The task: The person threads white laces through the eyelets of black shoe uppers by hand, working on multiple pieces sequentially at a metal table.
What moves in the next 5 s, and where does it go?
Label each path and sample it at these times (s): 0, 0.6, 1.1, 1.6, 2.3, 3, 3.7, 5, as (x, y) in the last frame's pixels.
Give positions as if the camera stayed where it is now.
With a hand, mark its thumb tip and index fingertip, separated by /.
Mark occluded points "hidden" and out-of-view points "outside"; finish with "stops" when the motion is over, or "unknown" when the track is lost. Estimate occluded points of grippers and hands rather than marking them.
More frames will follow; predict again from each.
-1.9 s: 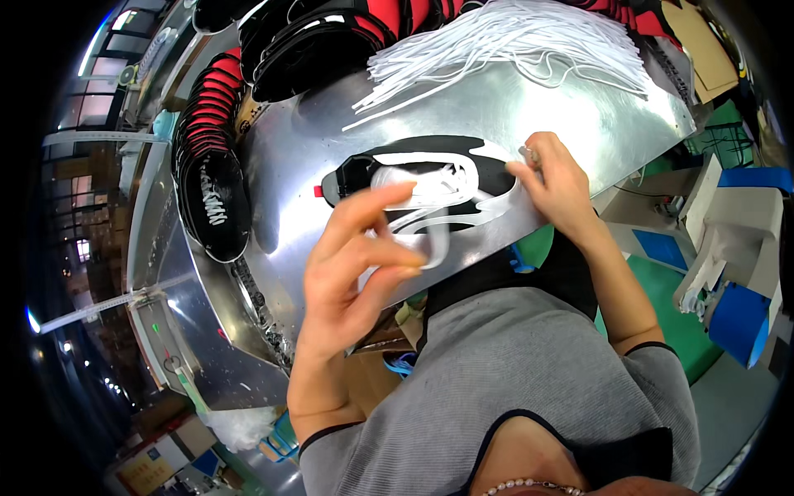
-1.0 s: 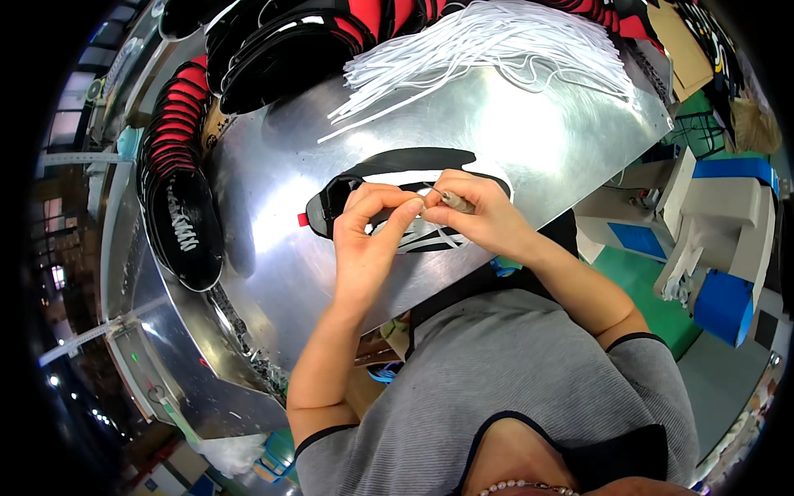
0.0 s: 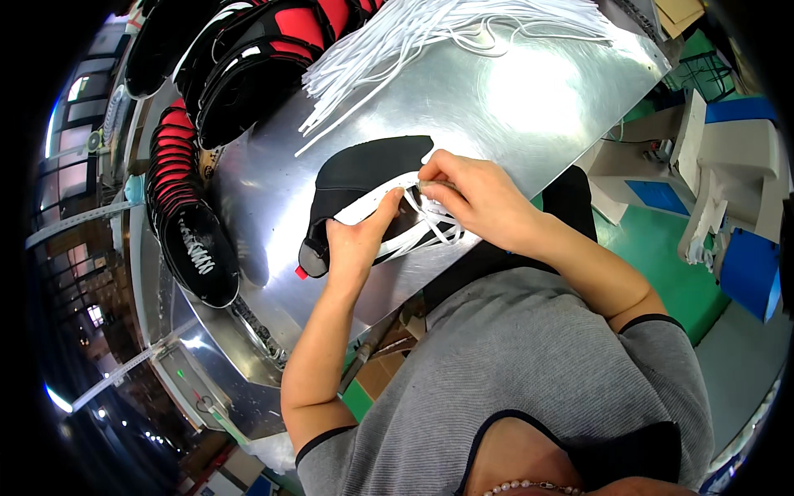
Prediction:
black and white shoe upper: (378, 198) (381, 195) (391, 200) (400, 202) (400, 195) (403, 203) (402, 215) (414, 215)
white shoelace: (432, 221) (419, 236) (439, 213) (400, 208) (428, 193) (429, 204) (433, 237) (444, 227)
small lacing awl: (437, 185) (418, 167) (404, 153) (420, 178) (444, 217) (438, 221) (432, 225) (449, 206)
left hand: (400, 195)/(393, 190) (401, 199)/(404, 200) (404, 185)/(397, 168) (319, 269)/(311, 256) (410, 223)/(396, 216) (423, 239)/(419, 236) (425, 258)/(426, 250) (426, 213)/(393, 198)
right hand: (426, 189)/(429, 178) (413, 192)/(411, 181) (407, 156)/(402, 141) (411, 136)/(412, 121) (447, 223)/(451, 215) (449, 234)/(452, 218) (435, 233)/(424, 223) (440, 212)/(430, 200)

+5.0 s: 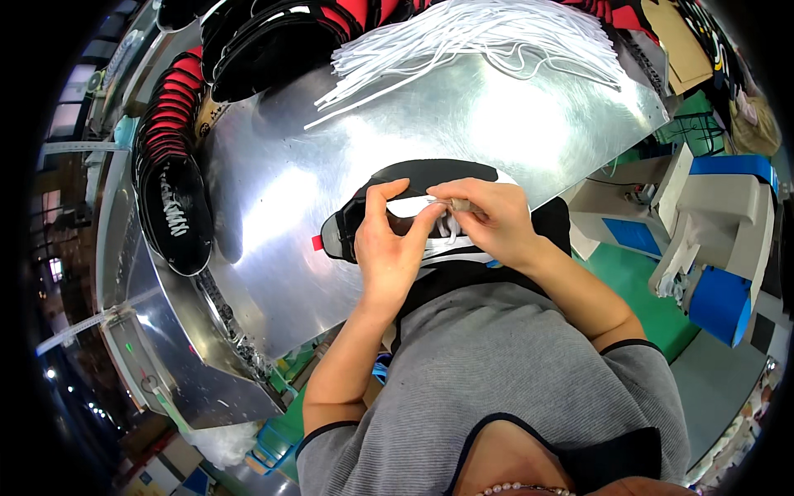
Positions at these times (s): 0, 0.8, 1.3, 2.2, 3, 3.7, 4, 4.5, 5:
black and white shoe upper: (419, 207) (423, 208) (421, 190) (398, 158) (405, 165) (413, 162) (413, 161) (409, 174) (403, 196)
white shoelace: (448, 223) (445, 225) (444, 190) (419, 154) (438, 165) (432, 154) (434, 156) (433, 173) (437, 232)
small lacing awl: (458, 203) (482, 176) (497, 160) (481, 311) (475, 162) (478, 193) (475, 194) hidden hidden
left hand: (432, 207)/(400, 187) (429, 216)/(408, 184) (417, 192)/(387, 160) (413, 186)/(402, 170) (417, 194)/(414, 178) (434, 188)/(413, 182) (436, 191)/(417, 184) (430, 205)/(423, 197) (420, 230)/(423, 225)
right hand: (447, 208)/(442, 194) (450, 214)/(457, 202) (485, 171)/(488, 155) (484, 318)/(482, 306) (454, 172)/(449, 164) (468, 194)/(475, 188) (467, 195)/(472, 191) (443, 205)/(455, 183) (444, 212)/(440, 202)

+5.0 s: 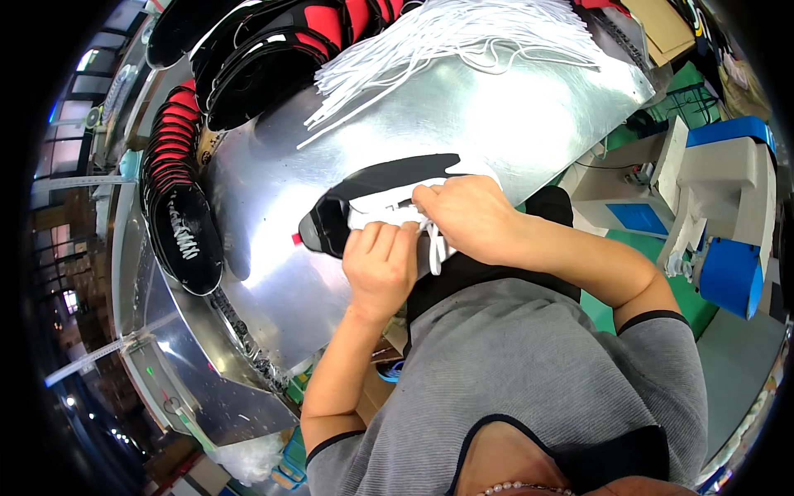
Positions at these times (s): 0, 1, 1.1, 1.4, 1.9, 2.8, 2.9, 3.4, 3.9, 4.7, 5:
black and white shoe upper: (391, 202) (385, 209) (385, 210) (382, 204) (386, 206) (397, 206) (395, 202) (395, 183) (384, 193) (391, 183) (402, 195)
white shoelace: (428, 233) (408, 201) (408, 201) (413, 200) (411, 209) (408, 211) (404, 215) (404, 185) (400, 186) (406, 177) (422, 185)
small lacing awl: hidden (407, 163) (406, 162) (427, 175) (427, 183) (427, 198) (412, 211) (426, 230) (437, 203) hidden hidden
left hand: (411, 233)/(412, 228) (389, 197)/(362, 179) (397, 194)/(365, 181) (398, 197)/(369, 182) (393, 204)/(378, 187) (399, 221)/(373, 187) (400, 215)/(377, 185) (372, 175)/(356, 159) (391, 229)/(375, 208) (411, 218)/(401, 204) (416, 223)/(409, 204)
right hand: (432, 214)/(427, 204) (395, 175)/(394, 175) (395, 176)/(394, 175) (416, 180)/(420, 172) (416, 196)/(423, 187) (419, 201)/(408, 189) (411, 205)/(401, 199) (426, 231)/(408, 222) (408, 213)/(416, 209) (416, 207)/(428, 203) (462, 188)/(464, 185)

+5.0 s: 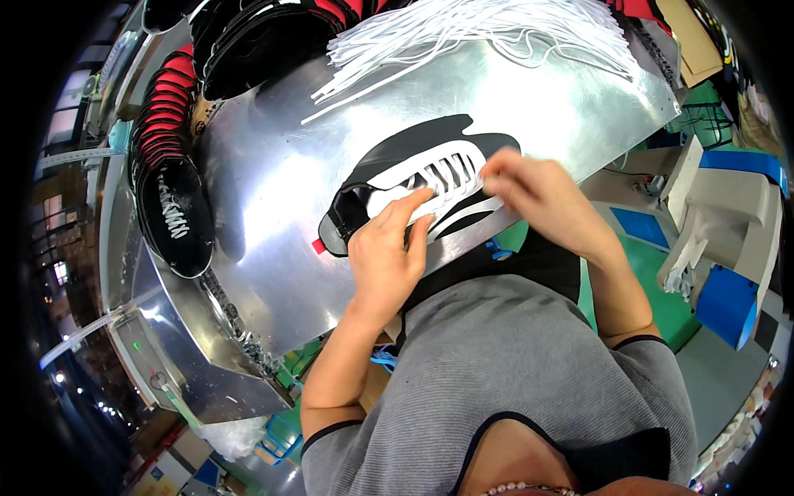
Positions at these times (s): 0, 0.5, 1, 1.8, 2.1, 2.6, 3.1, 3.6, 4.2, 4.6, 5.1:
black and white shoe upper: (419, 184) (409, 205) (190, 270) (181, 223) stops
black and white shoe upper: hidden (270, 46) (270, 46) (262, 50) (262, 126) (236, 154) (388, 169) (373, 164) (381, 191) (372, 193) (369, 199)
white shoelace: (444, 176) (427, 205) (197, 283) (178, 224) stops
white shoelace: hidden hidden (332, 106) (439, 97) (462, 115) (417, 307) (497, 240) (442, 180) (449, 200) (445, 206) (439, 212)
small lacing awl: hidden (469, 148) hidden hidden (390, 191) (459, 180) (495, 200) (457, 160) (460, 179) (456, 176) (464, 145)
stack of black and red shoe uppers: (285, 31) (285, 31) (285, 31) outside (269, 71) stops
left hand: (431, 216)/(426, 194) (385, 275)/(339, 254) (210, 210)/(188, 214) outside (253, 78)/(230, 31) (199, 212)/(194, 213) (367, 177)/(350, 161) (390, 149)/(417, 163) (413, 170)/(429, 171) (412, 178)/(422, 178) (408, 193)/(420, 188)
right hand: (487, 185)/(488, 181) (448, 156)/(449, 137) (339, 115)/(335, 103) (401, 166)/(393, 159) (390, 205)/(378, 189) (446, 214)/(433, 196) (484, 215)/(479, 215) (433, 162)/(429, 166) (446, 188)/(445, 179) (452, 181)/(453, 164) (447, 180)/(447, 162)

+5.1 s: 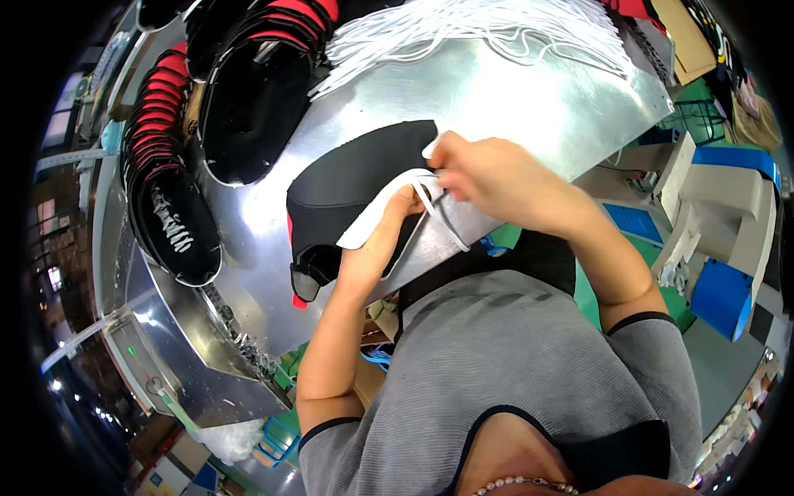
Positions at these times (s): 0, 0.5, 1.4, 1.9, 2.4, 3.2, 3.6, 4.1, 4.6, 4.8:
black and white shoe upper: (366, 198) (363, 176) (394, 164) (379, 165) (397, 167) (374, 185) (386, 193) (397, 189) (395, 168) (412, 176)
white shoelace: (437, 211) (429, 215) (497, 187) (444, 189) (413, 149) (454, 194) (445, 237) (442, 224) (436, 220) (294, 212)
small lacing awl: (462, 144) (468, 116) (532, 236) (435, 130) (451, 186) (477, 153) (491, 136) (490, 138) (495, 142) (525, 136)
left hand: (406, 192)/(417, 187) (351, 175)/(355, 169) (400, 196)/(390, 180) (428, 187)/(410, 185) (425, 173)/(406, 182) (403, 217)/(409, 205) (422, 211)/(427, 221) (412, 196)/(411, 195) (328, 191)/(324, 190) (175, 282)/(174, 283)
right hand: (445, 179)/(445, 161) (424, 137)/(436, 114) (500, 251)/(511, 245) (411, 141)/(419, 130) (458, 189)/(462, 185) (525, 157)/(525, 144) (452, 162)/(477, 118) (452, 161)/(467, 134) (459, 156)/(468, 137) (491, 144)/(495, 128)

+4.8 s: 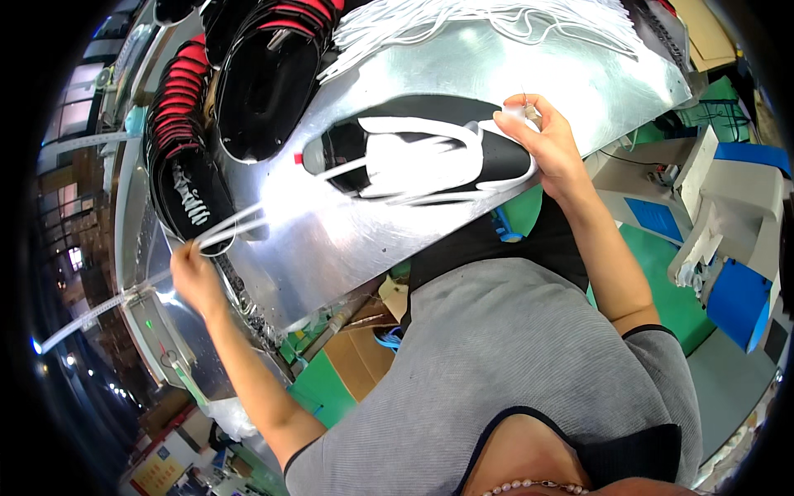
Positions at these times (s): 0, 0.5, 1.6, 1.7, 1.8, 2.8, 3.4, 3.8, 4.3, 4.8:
black and white shoe upper: (419, 151) (413, 151) (401, 160) (403, 159) (406, 158) (403, 154) stops
white shoelace: (310, 186) (448, 157) (447, 193) (448, 192) (451, 192) (443, 176) (429, 168) (423, 157) (427, 157) (397, 175)
small lacing awl: (530, 113) (528, 98) (469, 154) (468, 154) (464, 153) (432, 107) (449, 112) (454, 183) (440, 178) (406, 166)
left hand: (192, 245)/(191, 246) (378, 147)/(372, 143) (422, 155)/(419, 155) (423, 155)/(419, 156) (425, 154)/(421, 157) (391, 173)/(400, 169) (417, 193)/(410, 194) (417, 188)/(392, 179) (427, 190)/(417, 180) (423, 204)/(422, 202)
right hand: (493, 119)/(502, 106) (485, 101)/(498, 91) (455, 155)/(462, 145) (458, 155)/(464, 149) (460, 156)/(466, 154) (433, 113)/(438, 102) (450, 122)/(450, 108) (452, 188)/(457, 174) (441, 185)/(449, 168) (416, 182)/(412, 167)

